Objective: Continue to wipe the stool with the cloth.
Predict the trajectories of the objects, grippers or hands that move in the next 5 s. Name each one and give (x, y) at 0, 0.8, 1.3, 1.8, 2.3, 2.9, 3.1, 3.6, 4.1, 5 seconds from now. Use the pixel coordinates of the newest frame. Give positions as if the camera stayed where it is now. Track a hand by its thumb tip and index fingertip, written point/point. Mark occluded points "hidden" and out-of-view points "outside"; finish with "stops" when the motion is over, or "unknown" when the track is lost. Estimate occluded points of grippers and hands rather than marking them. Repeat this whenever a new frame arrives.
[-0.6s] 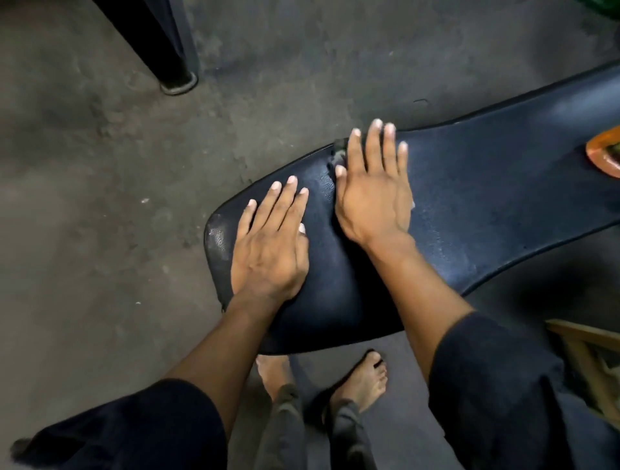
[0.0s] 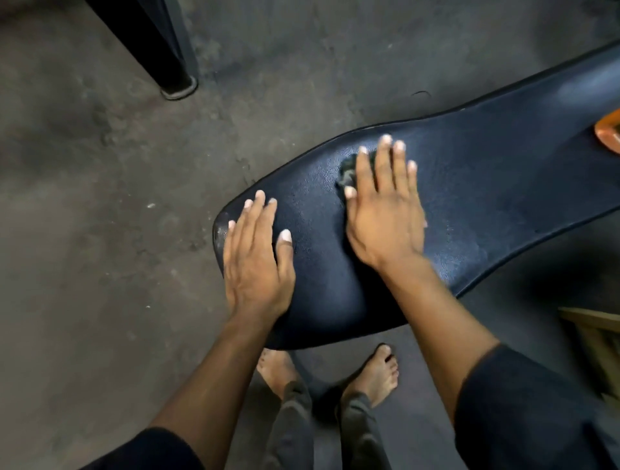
dark patterned cloth: (355, 174) (274, 237) (282, 240) (290, 249) (289, 241) (282, 202) (276, 246) (276, 231) (263, 254) (391, 249)
left hand: (282, 231)/(268, 198) (260, 246)/(251, 213) (264, 252)/(246, 211) (267, 253)/(248, 209) (264, 252)/(247, 209) (262, 249)/(249, 209) (249, 248)/(251, 205) (258, 234)/(275, 190) (253, 227)/(275, 190) (362, 245)/(359, 203)
right hand: (353, 185)/(368, 145) (277, 247)/(281, 203) (290, 249)/(290, 206) (294, 268)/(306, 225) (293, 255)/(311, 216) (284, 218)/(298, 179) (281, 265)/(290, 220) (270, 248)/(299, 217) (249, 272)/(285, 246) (387, 264)/(419, 230)

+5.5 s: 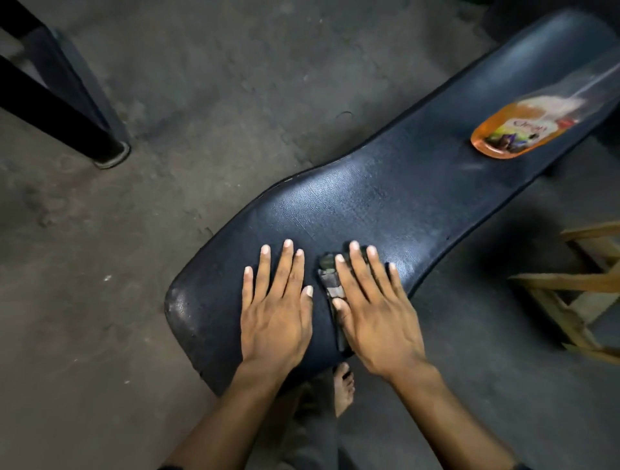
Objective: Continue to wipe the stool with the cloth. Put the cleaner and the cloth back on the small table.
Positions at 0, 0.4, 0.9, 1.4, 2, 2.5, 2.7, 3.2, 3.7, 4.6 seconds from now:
dark patterned cloth: (334, 285) (347, 191) (400, 169) (498, 206) (535, 182) (609, 164) outside outside outside outside
orange cleaner spray bottle with blue nozzle: (542, 116) (542, 116) (542, 116) (542, 116) (542, 116) (520, 146) (537, 135) outside outside outside
left hand: (304, 288)/(294, 250) (334, 225)/(325, 191) (357, 208)/(333, 185) (456, 157)/(432, 132) (493, 165)/(472, 124) (550, 117)/(550, 101) (570, 117)/(573, 104) outside outside outside
right hand: (341, 297)/(346, 255) (351, 200)/(358, 166) (406, 175)/(408, 146) (457, 207)/(436, 176) (568, 194)/(537, 164) outside/(618, 141) outside outside outside outside

